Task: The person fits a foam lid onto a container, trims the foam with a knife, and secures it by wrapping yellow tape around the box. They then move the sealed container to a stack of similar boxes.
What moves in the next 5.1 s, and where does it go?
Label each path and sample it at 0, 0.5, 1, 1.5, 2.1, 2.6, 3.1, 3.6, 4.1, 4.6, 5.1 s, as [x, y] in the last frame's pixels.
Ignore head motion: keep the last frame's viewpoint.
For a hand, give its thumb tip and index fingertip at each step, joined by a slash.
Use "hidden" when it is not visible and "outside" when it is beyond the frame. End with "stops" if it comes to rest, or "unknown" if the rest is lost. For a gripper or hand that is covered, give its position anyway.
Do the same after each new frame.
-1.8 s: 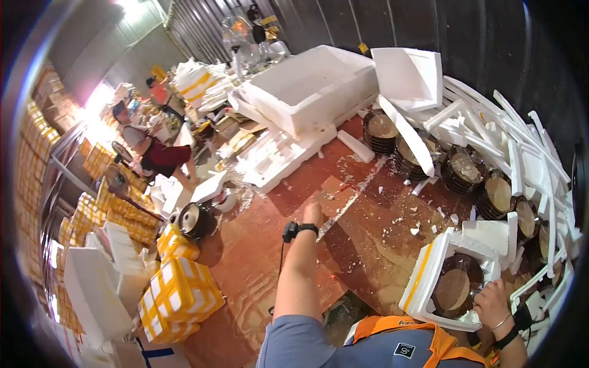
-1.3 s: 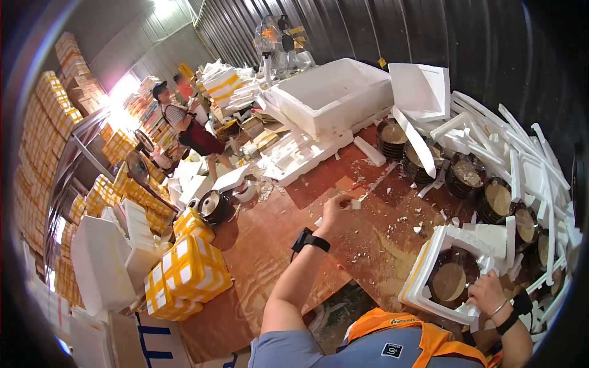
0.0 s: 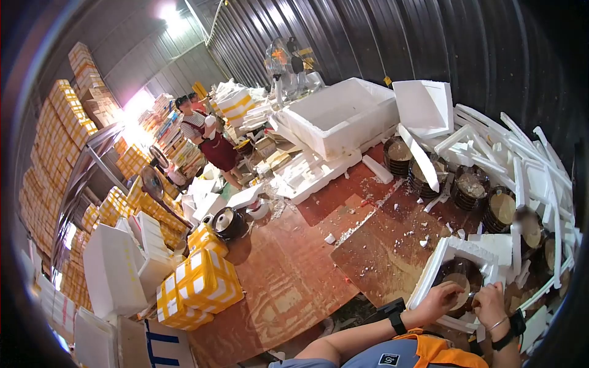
left hand: [456, 298]/[462, 291] [455, 297]/[462, 289] [454, 297]/[462, 289] [454, 297]/[461, 290] [455, 295]/[461, 287] outside outside [474, 304]/[479, 298] [474, 313]/[474, 305] stops
right hand: [476, 307]/[477, 305] [475, 311]/[474, 307] [477, 309]/[475, 307] [477, 307]/[475, 306] [462, 302]/[468, 290] [500, 277]/[505, 268] [484, 303]/[484, 301] [501, 287]/[502, 282] [507, 298]/[510, 292] [485, 303]/[486, 301] [482, 297]/[480, 299]

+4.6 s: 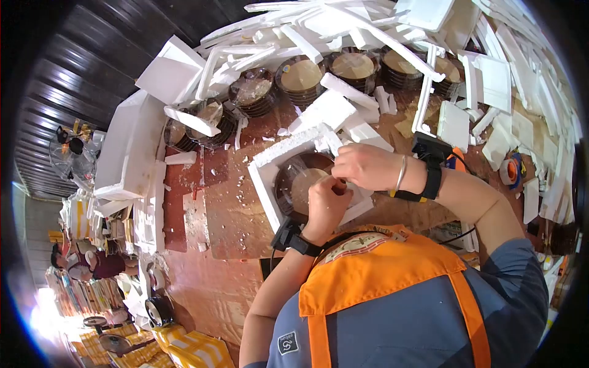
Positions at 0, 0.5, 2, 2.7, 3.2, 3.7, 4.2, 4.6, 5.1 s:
left hand: [349, 192]/[342, 186] [351, 189]/[344, 186] [349, 187]/[341, 181] [343, 188]/[337, 181] [354, 186]/[339, 174] [348, 210]/[344, 202] [347, 206]/[344, 201] [346, 205]/[343, 200] [339, 209]/[340, 199]

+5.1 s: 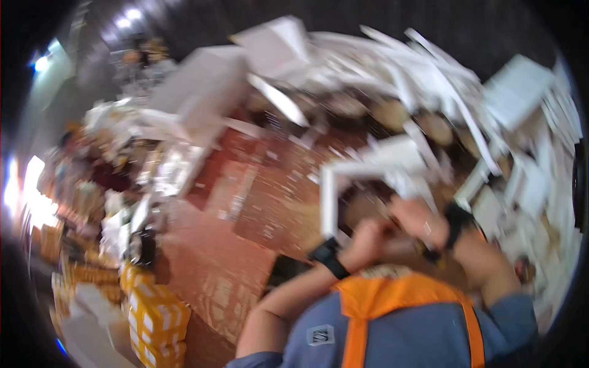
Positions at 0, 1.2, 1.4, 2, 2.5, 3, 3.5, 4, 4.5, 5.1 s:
left hand: [389, 238]/[394, 231] [336, 214]/[327, 187] stops
right hand: [398, 217]/[399, 217] [395, 232]/[395, 230] [392, 234]/[393, 232] [388, 237]/[387, 229] [387, 242]/[391, 235] [387, 240]/[392, 232] [391, 193]/[394, 161] [395, 185]/[395, 170] [400, 184]/[400, 170] [395, 192]/[395, 169]

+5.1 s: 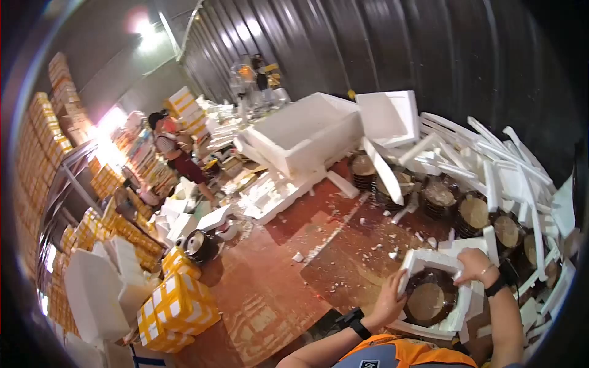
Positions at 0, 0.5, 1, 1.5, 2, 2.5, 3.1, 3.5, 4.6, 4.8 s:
white foam box holding dark bowls: [433, 293] [431, 294] [431, 294] [431, 293] [430, 297] [431, 295] [430, 295] [432, 295] [452, 291] [452, 291]
small white foam scrap: hidden hidden hidden hidden hidden [476, 281] [456, 294] [482, 293] hidden hidden
left hand: [406, 294]/[405, 269] [406, 293]/[405, 269] [405, 294]/[406, 269] [405, 294]/[405, 268] [401, 296]/[403, 271] [404, 291]/[399, 271] [402, 313]/[400, 278] [400, 304]/[399, 278] outside/[464, 299] [409, 281]/[414, 252]
right hand: [456, 286]/[463, 265] [456, 281]/[460, 266] [460, 277]/[465, 261] [467, 279]/[468, 270] [465, 282]/[464, 275] [472, 285]/[477, 277] [454, 299]/[459, 290] [478, 298]/[485, 289] [479, 306]/[491, 297] [473, 308]/[488, 296]

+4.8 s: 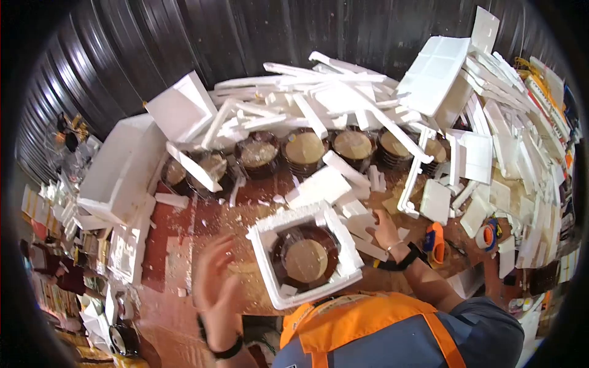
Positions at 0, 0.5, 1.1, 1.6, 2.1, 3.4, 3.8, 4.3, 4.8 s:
flat white foam slab: [318, 188] [318, 188] [318, 188] [318, 188] [318, 188] [412, 143] [472, 165] [460, 189] [460, 189]
left hand: [237, 281]/[223, 249] [279, 250]/[253, 229] [275, 255]/[255, 230] [267, 256]/[256, 228] stops
right hand: [366, 230]/[374, 211] [330, 229]/[332, 201] [329, 232]/[328, 206] [373, 230]/[372, 219] [426, 140]/[423, 138] [435, 164]/[433, 167] [477, 188]/[473, 187] [392, 193]/[388, 189] [365, 187]/[362, 173]

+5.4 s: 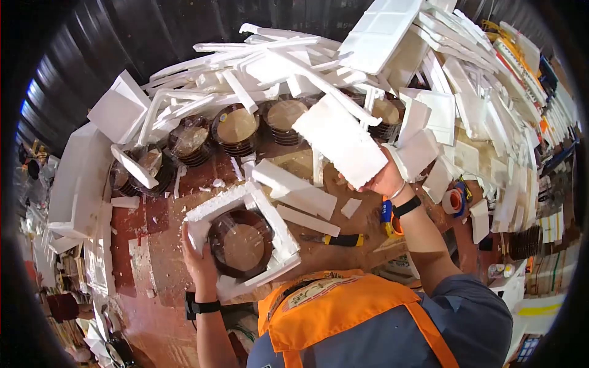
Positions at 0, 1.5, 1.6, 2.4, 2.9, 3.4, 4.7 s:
white foam lid panel: [339, 140] [242, 220] [241, 219] [243, 214] [240, 218] [242, 217] [240, 223]
knife with black and yellow handle: [342, 240] [342, 240] [335, 240] [296, 232] [270, 217] [310, 273] [262, 181]
left hand: [206, 247]/[186, 224] [244, 245]/[223, 207] [245, 243]/[223, 205] [250, 241]/[225, 204] [250, 242]/[223, 204] [250, 243]/[222, 205] [254, 246]/[242, 209]
right hand: [379, 142]/[350, 147] [330, 247]/[339, 226] [329, 247]/[339, 226] [289, 240]/[284, 206] [268, 225]/[250, 192] [302, 269]/[281, 237] [247, 213]/[269, 179]

